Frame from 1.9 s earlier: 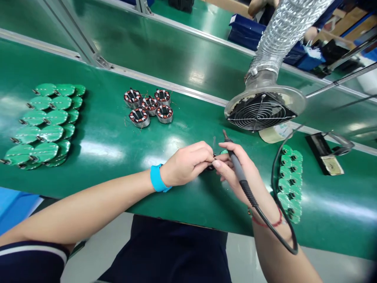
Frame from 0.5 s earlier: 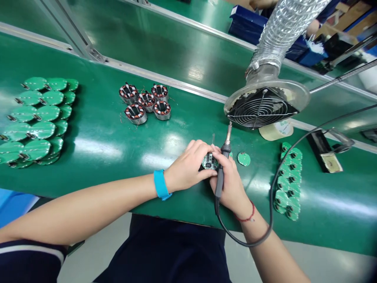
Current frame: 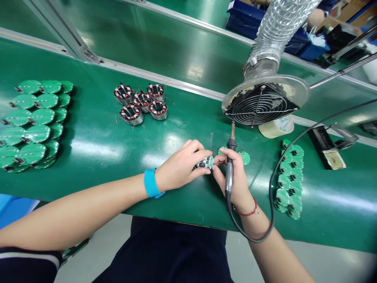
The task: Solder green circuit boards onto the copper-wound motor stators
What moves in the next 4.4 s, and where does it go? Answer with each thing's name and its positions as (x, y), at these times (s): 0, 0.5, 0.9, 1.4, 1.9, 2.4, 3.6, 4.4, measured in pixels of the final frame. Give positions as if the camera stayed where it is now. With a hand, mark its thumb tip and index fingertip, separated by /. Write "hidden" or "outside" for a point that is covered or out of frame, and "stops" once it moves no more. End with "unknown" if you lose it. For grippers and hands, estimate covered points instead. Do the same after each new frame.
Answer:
soldering iron: (230, 164) (232, 166) (233, 172) (227, 170) (229, 171) (229, 172) (292, 161) (284, 164)
copper-wound motor stator: (203, 165) (200, 163) (205, 171) (206, 172) (203, 169) (205, 171) (214, 62) (197, 67)
round green circuit board: (205, 162) (202, 160) (207, 169) (207, 169) (206, 169) (208, 170) (215, 56) (197, 60)
copper-wound motor stator: (158, 110) (158, 110) (158, 110) (158, 110) (158, 110) (158, 110) hidden (172, 131)
left hand: (208, 169)/(213, 158) (205, 170)/(205, 157) (206, 161)/(200, 164) (207, 162)/(204, 164) (205, 174)/(209, 166) (205, 178)/(207, 170) (212, 69)/(205, 61) (172, 138)/(173, 138)
right hand: (212, 166)/(218, 152) (211, 167)/(221, 154) (212, 172)/(223, 156) (202, 178)/(213, 164) (204, 180)/(214, 163) (205, 181)/(215, 168) (287, 147)/(285, 143) (265, 157)/(268, 151)

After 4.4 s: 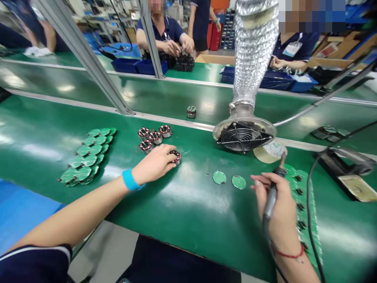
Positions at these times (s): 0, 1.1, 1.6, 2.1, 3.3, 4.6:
soldering iron: (274, 189) (249, 189) (212, 176) (214, 173) hidden (208, 178)
copper-wound motor stator: (174, 157) (198, 178) (194, 180) (193, 178) hidden (192, 179)
round green circuit board: (239, 182) (230, 186) (201, 177) (199, 176) (201, 177) (197, 176)
left hand: (174, 163)/(175, 163) (191, 176)/(192, 173) (191, 178)/(192, 183) (199, 179)/(197, 183) (196, 174)/(193, 181) (194, 170)/(195, 176)
right hand: (255, 181)/(259, 175) (223, 193)/(234, 177) (194, 183)/(199, 167) (202, 177)/(200, 166) unknown

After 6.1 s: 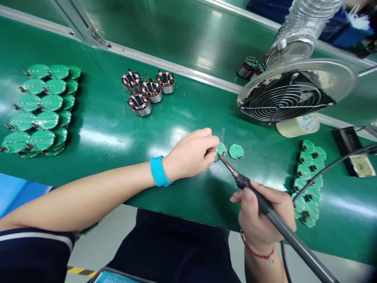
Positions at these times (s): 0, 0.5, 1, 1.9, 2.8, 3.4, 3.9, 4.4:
soldering iron: (259, 200) (265, 200) (230, 161) (236, 167) (260, 182) (263, 194) (267, 206) (266, 177)
left hand: (210, 149)/(207, 157) (209, 149)/(206, 157) (206, 152)/(204, 152) (207, 151)/(208, 157) (205, 154)/(204, 160) (207, 153)/(205, 162) (208, 154)/(206, 161) (213, 147)/(213, 146)
right hand: (237, 189)/(247, 185) (243, 188)/(252, 179) (216, 161)/(215, 137) (219, 159)/(221, 141) (239, 169)/(244, 150) unknown

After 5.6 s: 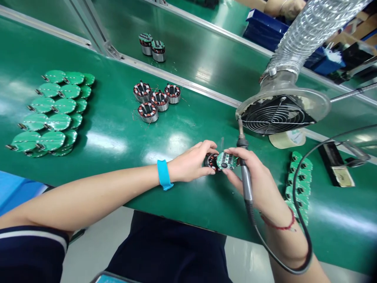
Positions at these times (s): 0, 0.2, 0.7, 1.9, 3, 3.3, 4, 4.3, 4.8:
soldering iron: (245, 167) (235, 167) (233, 172) (236, 171) (239, 179) (236, 185) (238, 191) (237, 190) (244, 190)
copper-wound motor stator: (212, 162) (211, 162) (219, 164) (228, 168) (238, 181) (221, 182) (235, 198) (241, 199) (272, 186)
round green circuit board: (227, 161) (219, 162) (223, 162) (232, 166) (243, 178) (225, 183) (240, 199) (248, 200) (281, 185)
left hand: (210, 169)/(218, 152) (212, 172)/(217, 153) (215, 172)/(224, 156) (210, 175)/(219, 166) (222, 174)/(215, 169) (206, 182)/(218, 174) (213, 188)/(216, 178) (215, 186)/(215, 178) (217, 197)/(223, 176)
right hand: (224, 169)/(225, 151) (218, 170)/(217, 153) (218, 173)/(221, 154) (219, 173)/(227, 161) (222, 178)/(230, 163) (213, 188)/(227, 170) (217, 191)/(227, 172) (218, 191)/(226, 174) (223, 194)/(237, 175)

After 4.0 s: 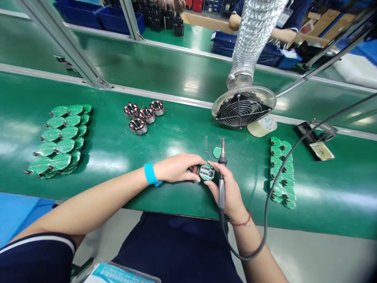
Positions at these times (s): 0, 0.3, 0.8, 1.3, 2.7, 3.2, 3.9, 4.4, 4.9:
soldering iron: (222, 176) (221, 176) (226, 174) (273, 150) (242, 157) (224, 149) (229, 152) (222, 151) (235, 148)
copper-wound motor stator: (204, 173) (213, 172) (219, 156) (212, 69) (130, 64) stops
round green circuit board: (207, 171) (216, 171) (221, 154) (214, 64) (129, 60) stops
copper-wound motor stator: (157, 108) (157, 108) (157, 108) (157, 108) (200, 144) (205, 155) (207, 154) (207, 151) (207, 150)
round green circuit board: (217, 153) (217, 153) (217, 153) (217, 153) (226, 154) (212, 151) (213, 151) stops
left hand: (203, 179)/(205, 171) (205, 177)/(205, 171) (208, 187)/(211, 168) (200, 90)/(195, 82) (195, 149)/(202, 141) (202, 158)/(200, 162) (203, 164)/(201, 164) (208, 152)/(207, 157) (213, 151)/(210, 154)
right hand: (205, 180)/(210, 162) (207, 180)/(210, 164) (211, 182)/(218, 162) (261, 142)/(266, 133) (222, 159)/(232, 147) (211, 157)/(210, 140) (215, 158)/(215, 142) (212, 156)/(208, 145) (219, 151)/(221, 139)

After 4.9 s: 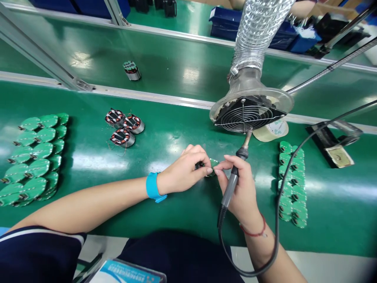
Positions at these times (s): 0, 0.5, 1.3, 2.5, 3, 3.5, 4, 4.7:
soldering iron: (237, 169) (259, 186) (256, 195) (222, 169) (230, 171) (249, 198) (243, 209) (248, 204)
left hand: (210, 169)/(207, 173) (205, 163)/(203, 169) (205, 163)/(203, 169) (198, 157)/(195, 163) (207, 167)/(205, 170) (203, 164)/(201, 169) stops
right hand: (217, 169)/(220, 158) (246, 184)/(248, 170) (247, 188)/(247, 182) (210, 171)/(209, 151) (217, 169)/(215, 152) (233, 192)/(240, 181) (222, 199)/(233, 195) (228, 193)/(237, 183)

